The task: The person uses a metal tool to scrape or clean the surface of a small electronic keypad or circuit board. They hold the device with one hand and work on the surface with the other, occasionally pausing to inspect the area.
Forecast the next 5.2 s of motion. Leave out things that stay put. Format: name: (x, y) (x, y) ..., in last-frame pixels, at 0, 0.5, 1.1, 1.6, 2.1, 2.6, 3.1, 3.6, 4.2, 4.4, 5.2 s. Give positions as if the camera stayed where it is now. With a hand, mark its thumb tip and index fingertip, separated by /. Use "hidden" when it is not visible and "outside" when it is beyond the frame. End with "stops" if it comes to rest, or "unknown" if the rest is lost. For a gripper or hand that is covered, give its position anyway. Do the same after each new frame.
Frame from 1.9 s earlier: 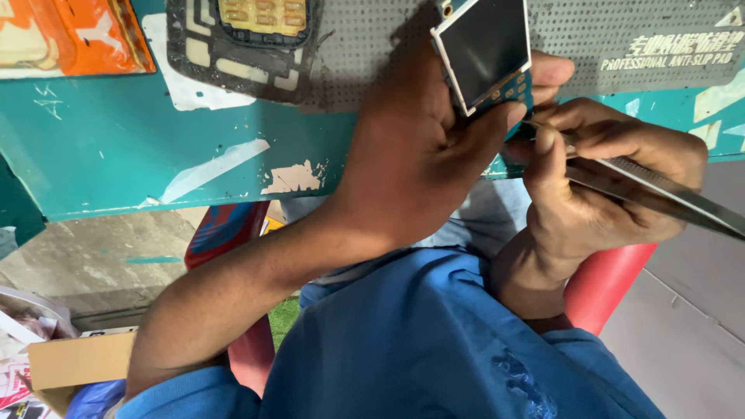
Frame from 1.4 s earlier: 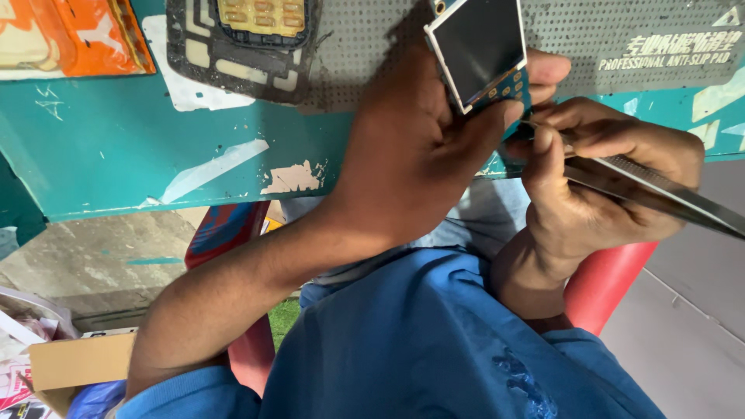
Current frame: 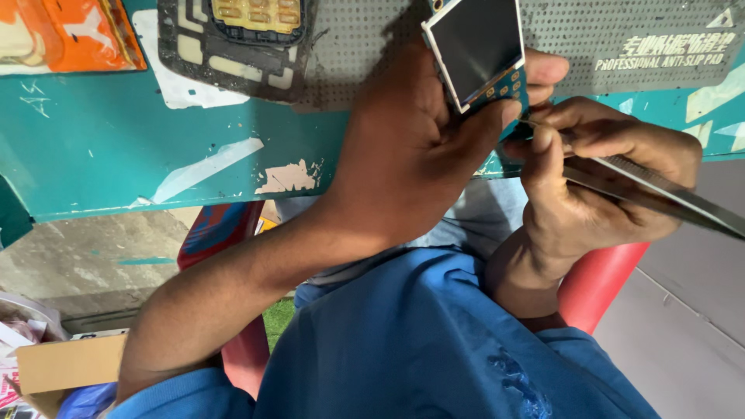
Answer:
long metal tweezers: (644, 187) (644, 186) (648, 182) (648, 185) (649, 180) (653, 178) stops
left hand: (505, 105)/(526, 76) (507, 97)/(525, 71) (507, 95)/(525, 69) (508, 95)/(527, 66) (515, 93)/(528, 69) (514, 94)/(530, 68) (513, 96)/(529, 69) (514, 94)/(541, 66) (513, 98)/(539, 65) (515, 97)/(537, 71) (521, 94)/(537, 71)
right hand: (545, 121)/(606, 131) (548, 124)/(607, 133) (548, 118)/(609, 128) (551, 114)/(601, 131) (551, 116)/(610, 132) (555, 113)/(614, 125) (561, 111)/(623, 124) (558, 112)/(615, 124) stops

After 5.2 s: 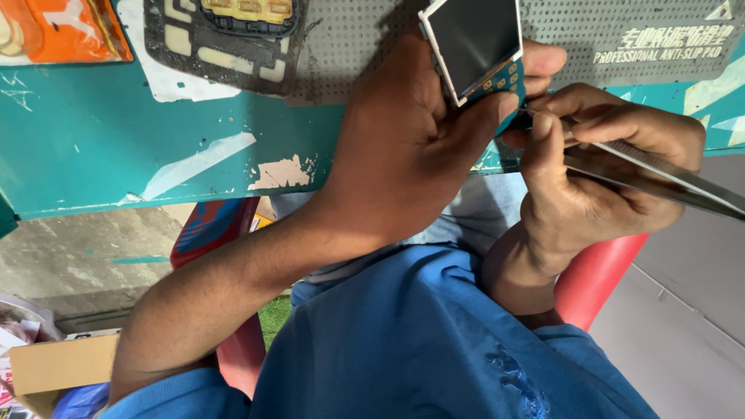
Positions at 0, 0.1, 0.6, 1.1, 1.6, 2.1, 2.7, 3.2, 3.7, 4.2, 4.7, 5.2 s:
blue phone circuit board with screen: (484, 62) (484, 62) (480, 66) (479, 64) (456, 62) (445, 63) (446, 67) (444, 61) (447, 42) (459, 124) outside outside
long metal tweezers: (645, 172) (644, 173) (641, 173) (642, 173) (649, 165) (649, 189) (640, 191) (647, 196) (725, 201) (689, 198) outside outside
left hand: (507, 90)/(522, 67) (504, 89)/(523, 67) (497, 94)/(528, 65) (501, 97)/(527, 72) (494, 93)/(480, 13) (483, 106)/(479, 36) (482, 112)/(473, 33) (472, 90)/(476, 32) (462, 54)/outside (476, 138)/(447, 48) (547, 96)/outside (591, 29)/outside
right hand: (544, 111)/(604, 120) (544, 110)/(597, 124) (541, 109)/(596, 123) (541, 112)/(596, 123) (558, 119)/(620, 128) (563, 154)/(626, 148) (544, 144)/(608, 148) (543, 138)/(607, 145) (565, 130)/(629, 132) (546, 186)/(602, 158) (598, 138)/(675, 79) (631, 87)/(692, 14)

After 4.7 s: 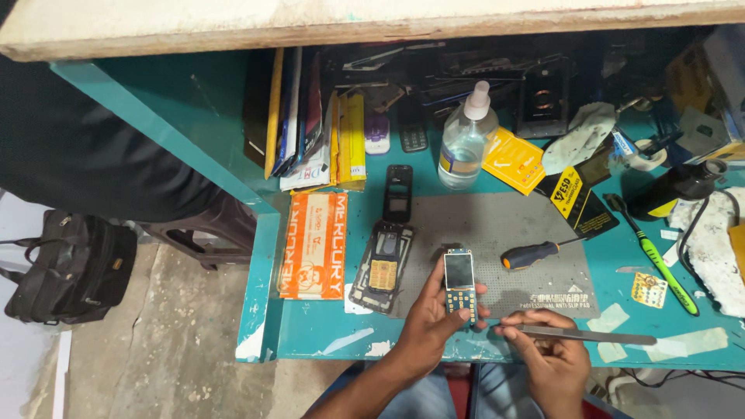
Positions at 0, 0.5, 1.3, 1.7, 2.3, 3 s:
blue phone circuit board with screen: (460, 287) (465, 275) (471, 269) stops
long metal tweezers: (576, 334) (572, 311) (570, 301) stops
left hand: (469, 312)/(449, 255) (475, 297)/(472, 262) (487, 306)/(480, 257) (488, 304)/(482, 258) (490, 303)/(479, 257) (486, 305)/(476, 255)
right hand: (512, 335)/(531, 315) (517, 316)/(527, 295) (514, 309)/(538, 283) (513, 311)/(535, 287) (513, 311)/(532, 292) (510, 311)/(527, 292)

